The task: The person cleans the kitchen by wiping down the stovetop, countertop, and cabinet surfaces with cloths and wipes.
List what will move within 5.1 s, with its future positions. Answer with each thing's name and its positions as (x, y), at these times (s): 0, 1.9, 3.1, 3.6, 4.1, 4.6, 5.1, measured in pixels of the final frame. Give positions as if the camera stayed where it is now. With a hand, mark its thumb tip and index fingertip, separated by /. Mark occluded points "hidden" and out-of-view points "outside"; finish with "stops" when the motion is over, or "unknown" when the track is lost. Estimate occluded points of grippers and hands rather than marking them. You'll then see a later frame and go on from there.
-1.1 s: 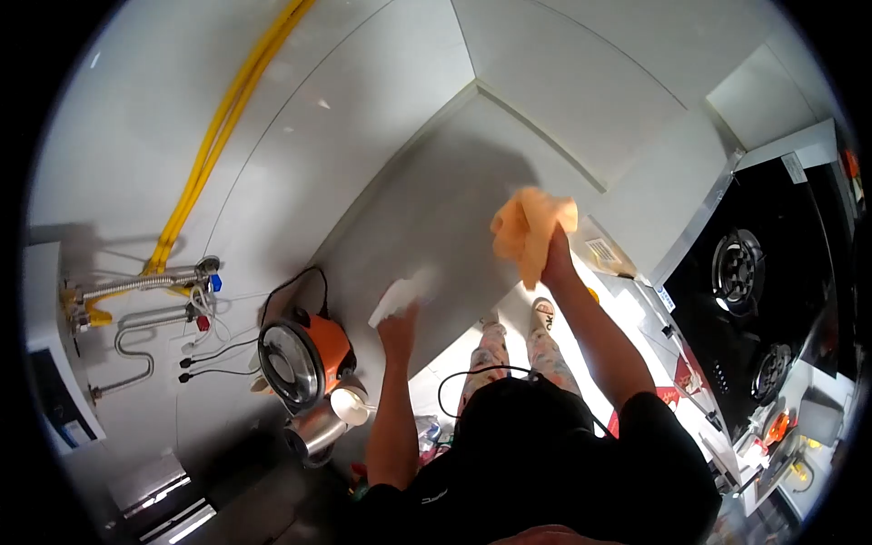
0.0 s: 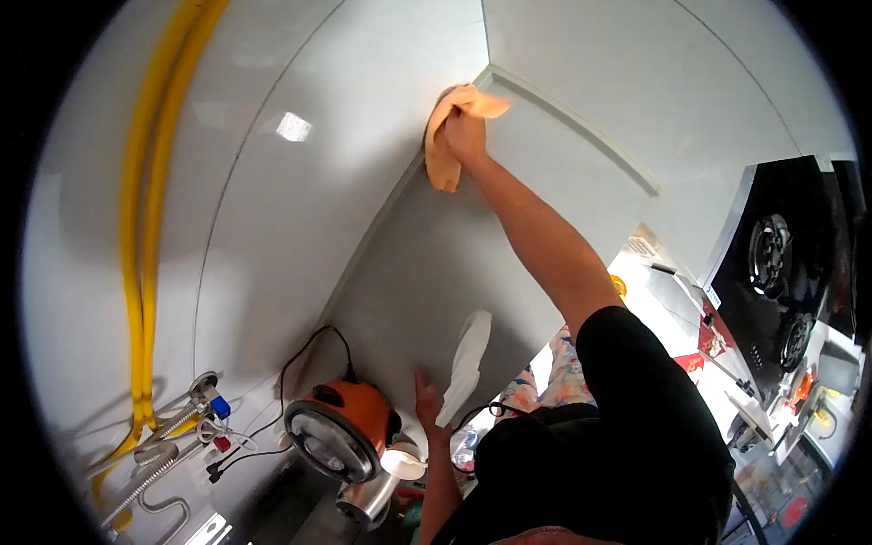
orange cloth: (450, 129) outside (705, 396) (758, 438) (675, 322) (797, 278) hidden
left hand: (434, 391)/(416, 373) (449, 391)/(425, 366) (640, 413)/(641, 396) (770, 447)/(783, 433) (681, 319)/(677, 296) (802, 279)/(808, 270) unknown
right hand: (443, 114)/(442, 108) outside (689, 417)/(693, 402) (750, 443)/(753, 428) (760, 382)/(754, 374) (792, 351)/(789, 343) (801, 379)/(800, 373)

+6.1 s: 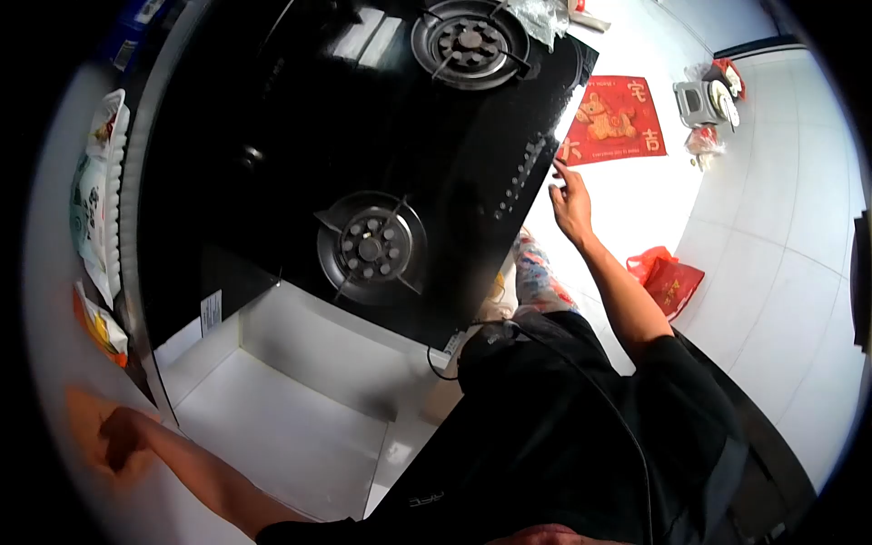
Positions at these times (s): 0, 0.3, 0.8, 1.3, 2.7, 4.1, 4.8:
orange cloth: (104, 433) (54, 364) (79, 455) (212, 357) (215, 373) (246, 340) (278, 317)
right hand: (553, 186)/(555, 163) (568, 186)/(569, 167) (547, 170)/(546, 154) (556, 174)/(554, 158) (557, 191)/(552, 179) (519, 217)/(515, 207) (488, 258)/(482, 250)

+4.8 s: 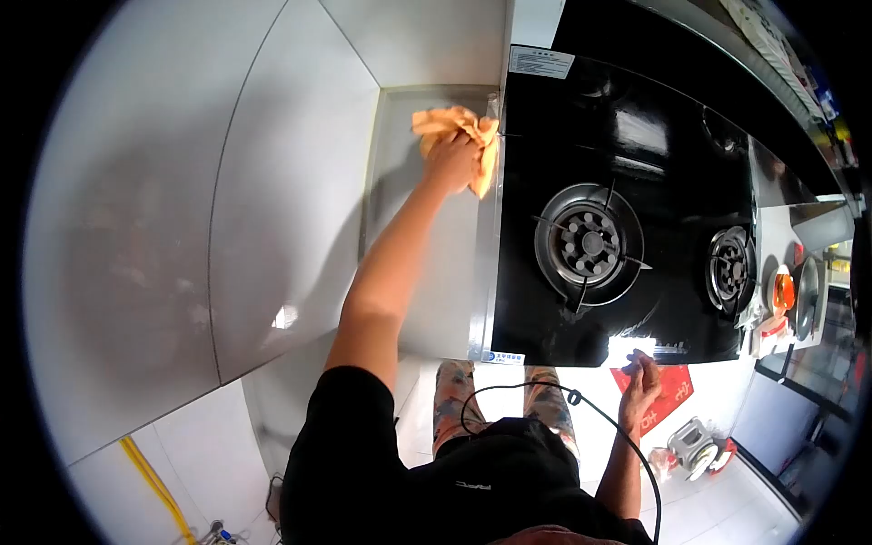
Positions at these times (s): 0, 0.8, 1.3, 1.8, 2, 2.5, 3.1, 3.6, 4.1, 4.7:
orange cloth: (458, 139) (398, 266) (392, 329) (277, 183) (340, 236) (343, 246) (357, 248) (324, 228) (362, 213) hidden
left hand: (473, 158)/(476, 149) (395, 298)/(398, 279) (399, 350)/(384, 322) (179, 431)/(141, 401) (184, 410)/(147, 393) (185, 405)/(163, 393) (186, 410)/(173, 401) (192, 408)/(175, 403) (191, 399)/(166, 389) (174, 426)/(169, 395)
right hand: (637, 362)/(634, 353) (558, 333)/(549, 322) (392, 310)/(381, 289) (280, 194)/(289, 162) (319, 225)/(329, 209) (331, 217)/(331, 213) (331, 229)/(336, 216) (309, 258)/(306, 230) (329, 227)/(338, 209) unknown

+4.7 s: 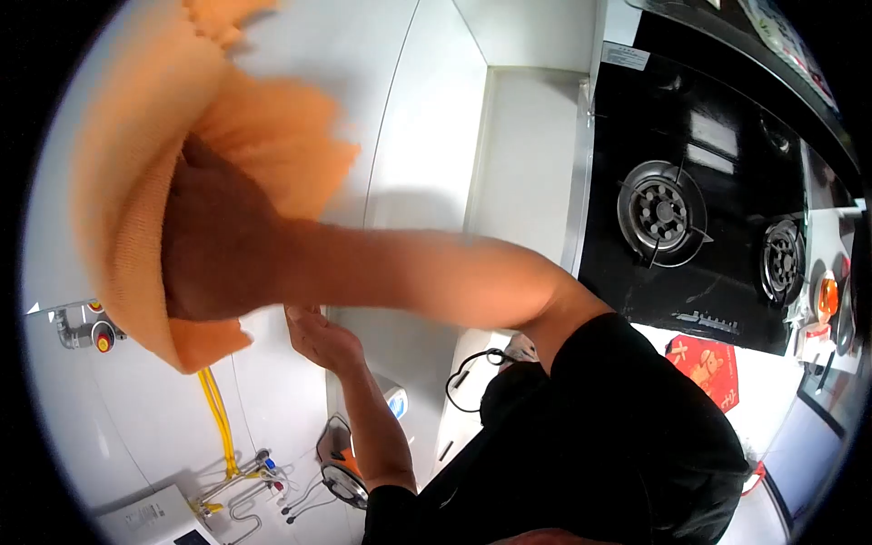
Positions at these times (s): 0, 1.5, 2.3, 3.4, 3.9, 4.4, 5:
orange cloth: (204, 150) (461, 250) (642, 422) (694, 535) (749, 516) (768, 489) (791, 452)
left hand: (289, 304)/(284, 283) (341, 287)/(308, 261) (495, 456)/(479, 443) (515, 451)/(513, 440) (569, 449)/(568, 454) (609, 421)/(607, 426) (676, 379)/(673, 379)
right hand: (151, 262)/(135, 220) (433, 219)/(447, 205) (644, 423)/(648, 415) (701, 526)/(696, 521) (767, 508)/(759, 508) (780, 484)/(778, 479) (797, 448)/(797, 438)

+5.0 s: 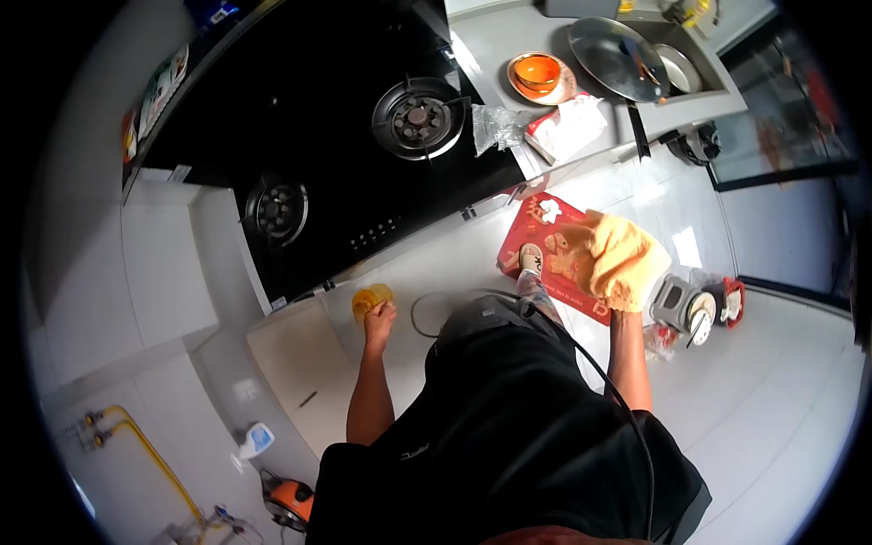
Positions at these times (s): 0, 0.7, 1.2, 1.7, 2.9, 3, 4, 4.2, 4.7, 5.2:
orange cloth: (616, 259) (641, 178) (657, 198) (670, 209) (721, 113) (707, 113) (682, 111) stops
clear plastic wrapper: (499, 128) (499, 128) (499, 128) (504, 131) (509, 33) stops
left hand: (391, 303)/(395, 304) (422, 316)/(422, 315) (512, 155)/(508, 149) (515, 131)/(505, 127) (504, 89)/(496, 86) (501, 93)/(492, 90) (519, 99)/(512, 93) (530, 100)/(522, 95) (554, 132)/(537, 117) (555, 145)/(543, 119)
right hand: (617, 248)/(614, 235) (660, 149)/(647, 142) (685, 174)/(672, 167) (687, 185)/(679, 179) (725, 94)/(723, 99) (698, 96)/(701, 98) (685, 132)/(695, 131) (692, 127)/(697, 123) (606, 101)/(600, 76) (608, 75)/(601, 65)

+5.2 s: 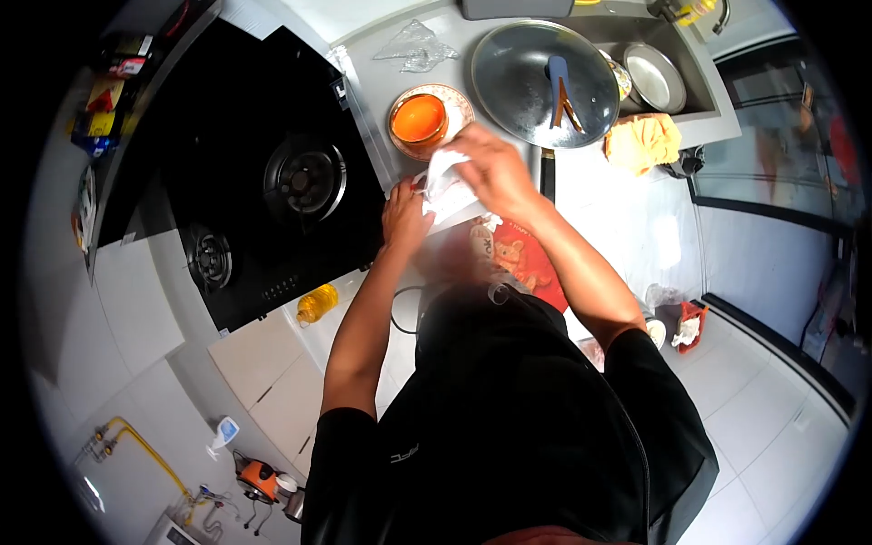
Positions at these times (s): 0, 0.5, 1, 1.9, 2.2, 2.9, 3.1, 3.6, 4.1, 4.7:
white spray bottle: (223, 435) (223, 435) (223, 435) (223, 435) (223, 435) (223, 435) (223, 435) (223, 435) (228, 442) (277, 484)
white wipe: (447, 174) (446, 227) (365, 293) (254, 432) (229, 393) (205, 418) (225, 410) (201, 381) (213, 401) (263, 456)
left hand: (432, 215)/(421, 183) (423, 216)/(400, 181) (351, 307)/(358, 303) (264, 458)/(256, 451) (277, 465)/(276, 460) (300, 497)/(301, 492) (271, 489)/(272, 486) (222, 447)/(221, 455) (221, 447)/(220, 449) (268, 487)/(268, 492)
right hand: (461, 166)/(449, 153) (476, 201)/(470, 196) (347, 249)/(343, 240) (252, 410)/(251, 414) (215, 383)/(217, 387) (211, 420)/(207, 421) (227, 412)/(223, 409) (202, 384)/(192, 378) (218, 405)/(207, 400) (269, 455)/(266, 460)

